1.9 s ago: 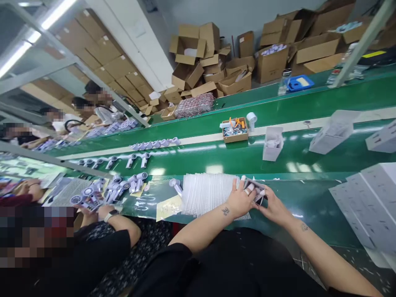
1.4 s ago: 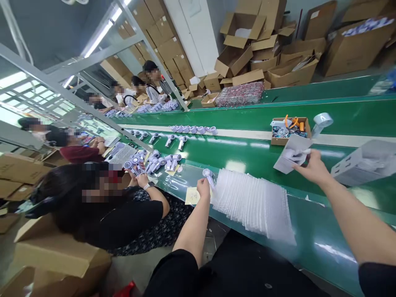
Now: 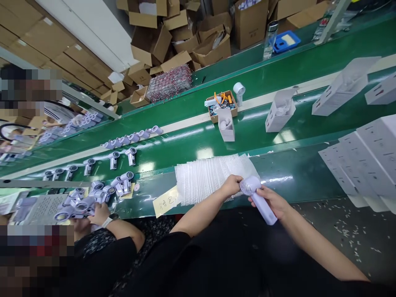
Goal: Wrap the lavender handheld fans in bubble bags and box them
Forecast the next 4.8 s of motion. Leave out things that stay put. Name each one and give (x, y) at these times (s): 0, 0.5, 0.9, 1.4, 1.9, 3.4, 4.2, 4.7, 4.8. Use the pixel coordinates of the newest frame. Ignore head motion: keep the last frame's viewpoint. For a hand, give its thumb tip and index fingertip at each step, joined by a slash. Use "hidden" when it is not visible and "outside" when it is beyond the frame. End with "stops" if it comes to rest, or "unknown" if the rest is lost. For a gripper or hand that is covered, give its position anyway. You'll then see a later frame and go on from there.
lavender handheld fan: (259, 199) (263, 194) (261, 202) (266, 203) (269, 208) (244, 156) (273, 150) (264, 162) (260, 161)
clear bubble bag: (247, 172) (244, 171) (246, 163) (255, 161) (259, 177) (241, 154) (274, 144) (263, 160) (259, 160)
white product box: hidden hidden hidden hidden hidden (307, 156) (270, 162) (261, 159) (257, 159)
left hand: (245, 186)/(246, 187) (249, 188)/(250, 183) (244, 180)/(245, 181) (250, 189)/(254, 185) (257, 195)/(259, 194) (230, 153)/(227, 150) (285, 153)/(279, 148) (273, 184)/(270, 167) (271, 184)/(267, 168)
right hand: (257, 191)/(255, 186) (260, 186)/(259, 186) (254, 191)/(255, 188) (262, 190)/(268, 192) (269, 196)/(274, 201) (324, 182)/(318, 177) (270, 174)/(273, 167) (270, 174)/(271, 165) (268, 169)/(268, 160)

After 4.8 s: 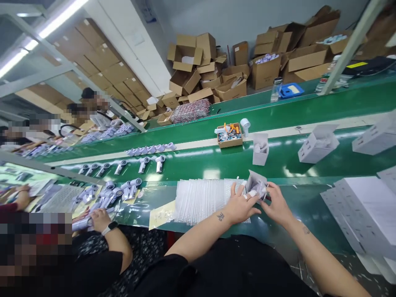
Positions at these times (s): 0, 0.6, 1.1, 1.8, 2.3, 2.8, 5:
lavender handheld fan: (256, 190) (230, 157) (236, 154) (236, 154) (236, 154) (236, 154) hidden
clear bubble bag: (256, 188) (230, 156) (235, 153) (235, 153) (235, 153) (235, 153) hidden
white product box: (256, 187) (222, 157) (227, 159) stops
left hand: (260, 213)/(258, 197) (210, 217)/(215, 214) (208, 219)/(208, 218) (219, 222)/(219, 224) (224, 225)/(222, 229) (223, 225)/(225, 219) unknown
right hand: (260, 198)/(261, 189) (226, 161)/(225, 153) (206, 200)/(205, 202) (215, 208)/(215, 209) (221, 224)/(214, 220) (220, 227)/(215, 222) unknown

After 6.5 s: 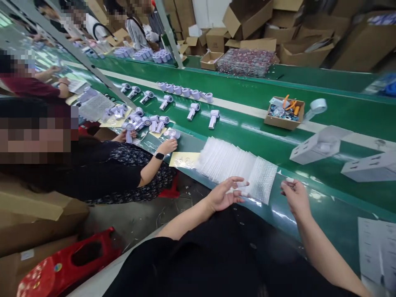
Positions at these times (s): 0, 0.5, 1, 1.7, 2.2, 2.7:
left hand: (232, 179)/(244, 181) (226, 175)/(248, 174) (212, 177)/(235, 176) (224, 182)/(224, 183) (179, 148)/(180, 145) (174, 144)/(175, 146)
right hand: (278, 181)/(282, 179) (248, 192)/(250, 181) (255, 185)/(259, 180) (262, 188)/(265, 187) (260, 191)/(263, 192) (250, 194)/(254, 195)

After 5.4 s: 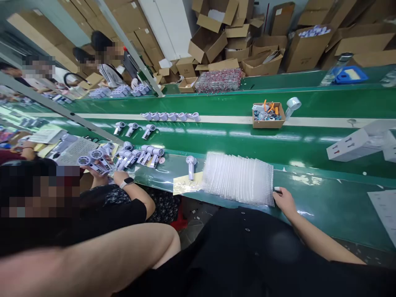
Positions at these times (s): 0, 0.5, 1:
lavender handheld fan: hidden (257, 200) (258, 214)
right hand: (276, 193)/(276, 189) (266, 172)/(244, 157) (264, 186)/(244, 185)

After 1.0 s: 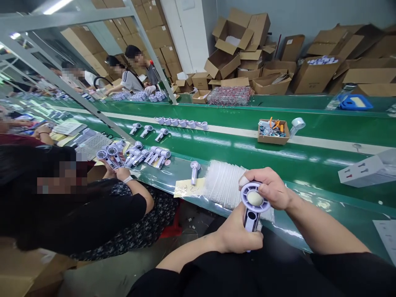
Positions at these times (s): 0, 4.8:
lavender handheld fan: (253, 209) (163, 176)
right hand: (260, 188)/(243, 188) (268, 197)/(270, 197)

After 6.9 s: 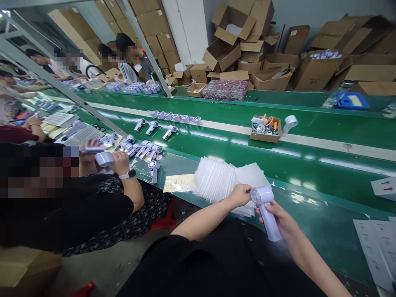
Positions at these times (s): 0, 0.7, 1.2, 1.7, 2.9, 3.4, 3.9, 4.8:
lavender handheld fan: (266, 211) (248, 206) (254, 213) (262, 222) (279, 202) (295, 184) (298, 179) (295, 188)
clear bubble bag: (253, 180) (246, 167) (243, 177) (258, 195) (271, 202) (286, 184) (286, 178) (287, 187)
white product box: hidden hidden hidden hidden outside (301, 197) (301, 189) (298, 185)
left hand: (252, 194)/(254, 193) (237, 201)/(240, 198) (240, 194)/(242, 188) (246, 211)/(249, 209) (268, 187)/(264, 187) (280, 170)/(274, 169) (286, 169)/(280, 170) (313, 216)/(305, 197)
right hand: (264, 207)/(262, 199) (243, 200)/(246, 195) unknown

